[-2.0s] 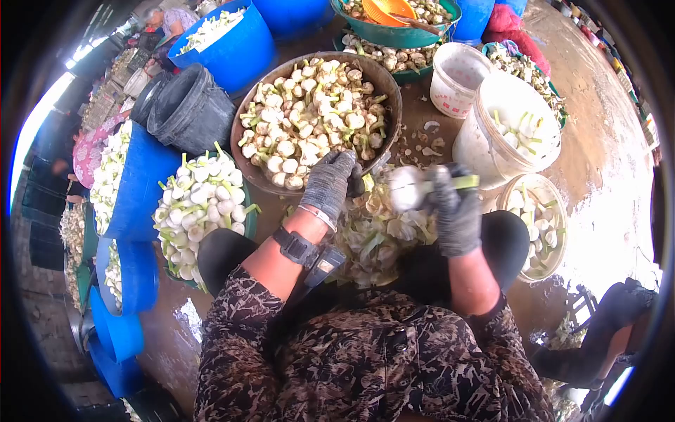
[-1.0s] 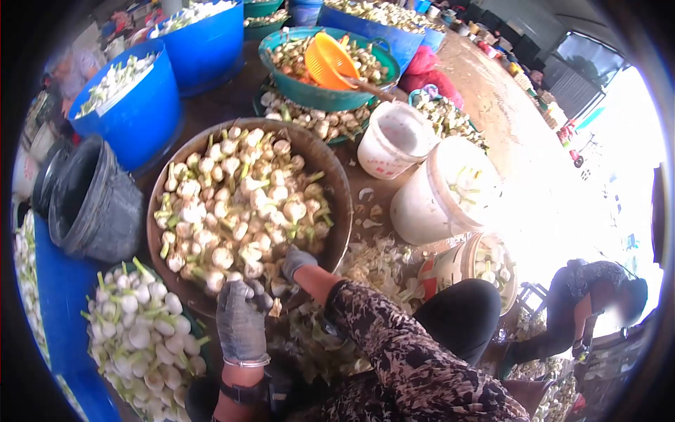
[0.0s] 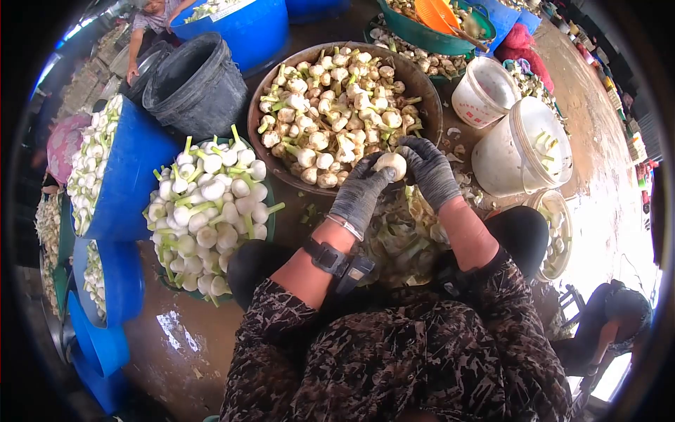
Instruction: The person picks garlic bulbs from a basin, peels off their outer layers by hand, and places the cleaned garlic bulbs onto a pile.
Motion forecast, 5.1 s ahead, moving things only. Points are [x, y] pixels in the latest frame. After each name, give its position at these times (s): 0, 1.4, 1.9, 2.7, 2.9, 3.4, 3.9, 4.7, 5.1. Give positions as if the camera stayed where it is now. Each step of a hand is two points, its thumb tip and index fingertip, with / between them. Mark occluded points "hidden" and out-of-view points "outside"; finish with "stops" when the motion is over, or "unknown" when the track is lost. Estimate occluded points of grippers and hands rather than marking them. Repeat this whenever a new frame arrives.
garlic bulb with green stem: [390, 166] [396, 173] [404, 179] [411, 182] [405, 175] [475, 166] hidden hidden hidden
garlic bulb with green stem: hidden hidden hidden hidden hidden hidden hidden [380, 139] [399, 150]
left hand: [392, 167]/[390, 154] [403, 174]/[399, 157] [408, 189]/[407, 159] [414, 184]/[416, 163] [405, 172]/[411, 163] [418, 197]/[424, 171] [416, 187]/[417, 172] [373, 144]/[374, 135] [399, 154]/[395, 141]
right hand: [405, 146]/[401, 140] [417, 173]/[415, 165] [423, 171]/[424, 165] [434, 169]/[428, 173] [424, 198]/[429, 194] [486, 168]/[494, 159] [424, 148]/[424, 135] [382, 148]/[384, 125] [418, 155]/[422, 152]

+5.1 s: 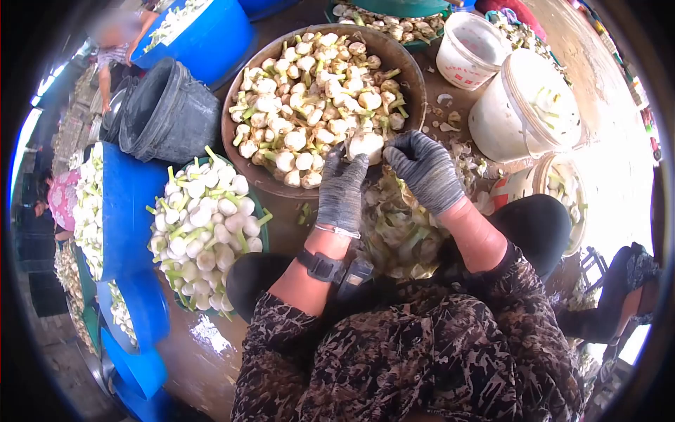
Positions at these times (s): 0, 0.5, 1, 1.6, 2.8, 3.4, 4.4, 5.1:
garlic bulb with green stem: [365, 147] [371, 151] [365, 156] [379, 172] [377, 194] hidden hidden hidden
garlic bulb with green stem: hidden hidden hidden hidden hidden hidden [289, 147] [358, 154]
left hand: [364, 152]/[360, 136] [379, 161]/[361, 139] [361, 162]/[356, 137] [392, 178]/[386, 157] [376, 202]/[380, 163] [363, 164]/[356, 139] [291, 143]/[288, 135] [361, 164]/[349, 141]
right hand: [387, 150]/[393, 143] [391, 152]/[398, 147] [408, 139]/[411, 138] [401, 172]/[403, 163] [445, 196]/[447, 192] [581, 158]/[580, 153] [346, 158]/[346, 144] [396, 154]/[398, 141]

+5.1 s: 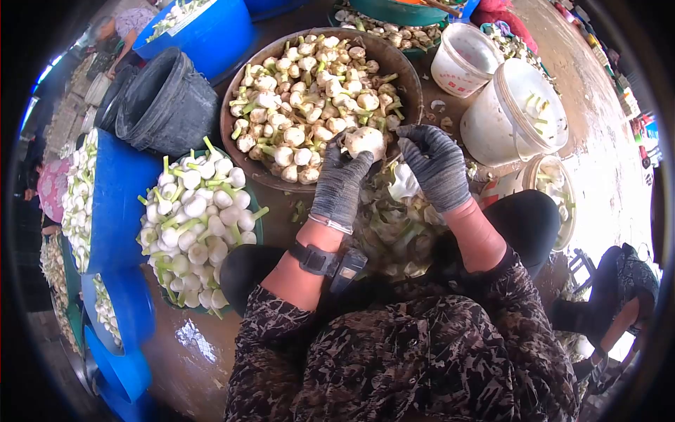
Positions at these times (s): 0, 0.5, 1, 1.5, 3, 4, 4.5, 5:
garlic bulb with green stem: [365, 142] [375, 153] [374, 154] [384, 169] [495, 94] hidden hidden hidden
garlic bulb with green stem: hidden hidden hidden hidden hidden [351, 121] [376, 143] [377, 150]
left hand: [368, 151]/[356, 132] [371, 159]/[369, 131] [382, 158]/[384, 139] [389, 187]/[390, 154] [423, 158]/[420, 152] [337, 123]/[354, 121] [375, 148]/[368, 132] [369, 157]/[369, 136]
right hand: [403, 142]/[404, 131] [418, 135]/[412, 140] [402, 155]/[403, 150] [396, 158]/[398, 163] [485, 99]/[484, 95] [369, 128]/[365, 114] [402, 143]/[407, 136] [437, 125]/[437, 127]

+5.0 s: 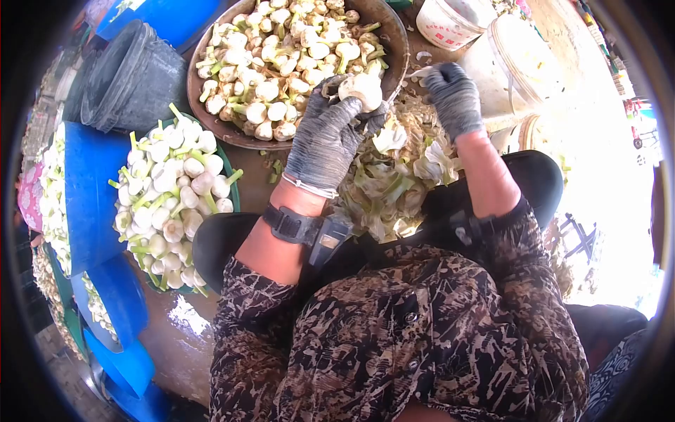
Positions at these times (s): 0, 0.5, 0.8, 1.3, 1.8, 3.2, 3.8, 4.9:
garlic bulb with green stem: [361, 92] [373, 105] [383, 121] [377, 112] [398, 111] [421, 111] [412, 103] [402, 102]
left hand: [352, 100]/[351, 77] [376, 111]/[384, 103] [391, 138]/[385, 95] [378, 121]/[375, 82] [389, 105]/[391, 87] [429, 121]/[424, 88] [421, 115]/[417, 75] [400, 103]/[396, 86]
right hand: [428, 70]/[429, 73] [398, 100]/[404, 93] [405, 98]/[409, 91] [395, 113]/[400, 109] [419, 107]/[420, 110] [442, 107]/[449, 101] [436, 105]/[438, 95] [421, 102]/[421, 102]

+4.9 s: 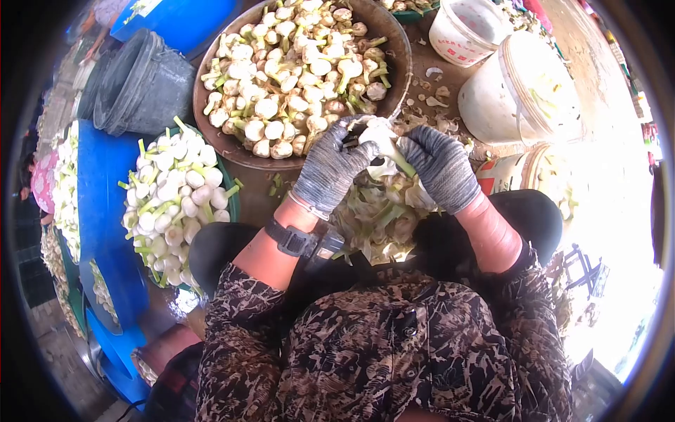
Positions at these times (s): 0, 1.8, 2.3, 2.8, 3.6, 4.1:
garlic bulb with green stem: hidden hidden hidden hidden [322, 117] [335, 112]
left hand: [375, 143]/[376, 122] [362, 150]/[363, 128] [359, 102]/[362, 102] [307, 113]/[299, 94] [328, 125]/[325, 105] [335, 120]/[329, 100]
right hand: [400, 141]/[404, 139] [550, 125]/[558, 112] [365, 111]/[367, 96] [361, 100]/[365, 86] [337, 125]/[331, 96] [374, 88]/[376, 79]

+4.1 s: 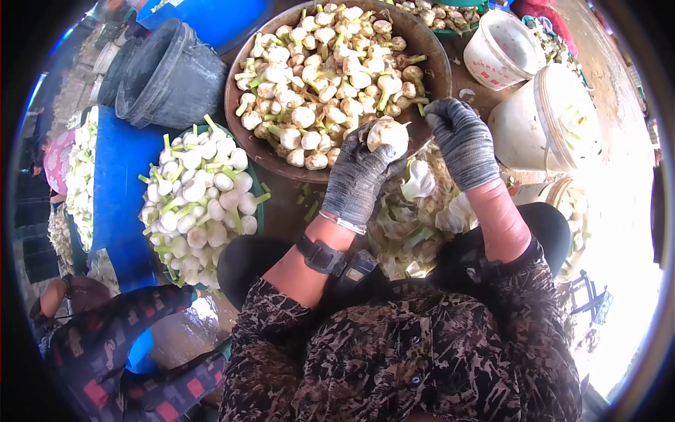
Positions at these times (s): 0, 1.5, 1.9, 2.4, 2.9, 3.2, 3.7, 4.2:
garlic bulb with green stem: [387, 137] [358, 151] [377, 150] [384, 154] [388, 164] [402, 179] [391, 177] [382, 176]
left hand: [388, 146]/[381, 123] [357, 160]/[366, 132] [368, 153]/[378, 128] [380, 155]/[391, 137] [394, 171]/[400, 161] [411, 205]/[406, 157] [401, 192]/[390, 159] [388, 185]/[388, 153]
right hand: [428, 117]/[430, 108] [433, 125]/[429, 110] [418, 140]/[421, 132] [412, 152]/[416, 146] [412, 170]/[415, 152] [420, 161]/[421, 154] [430, 191]/[438, 172] [399, 175]/[408, 165]

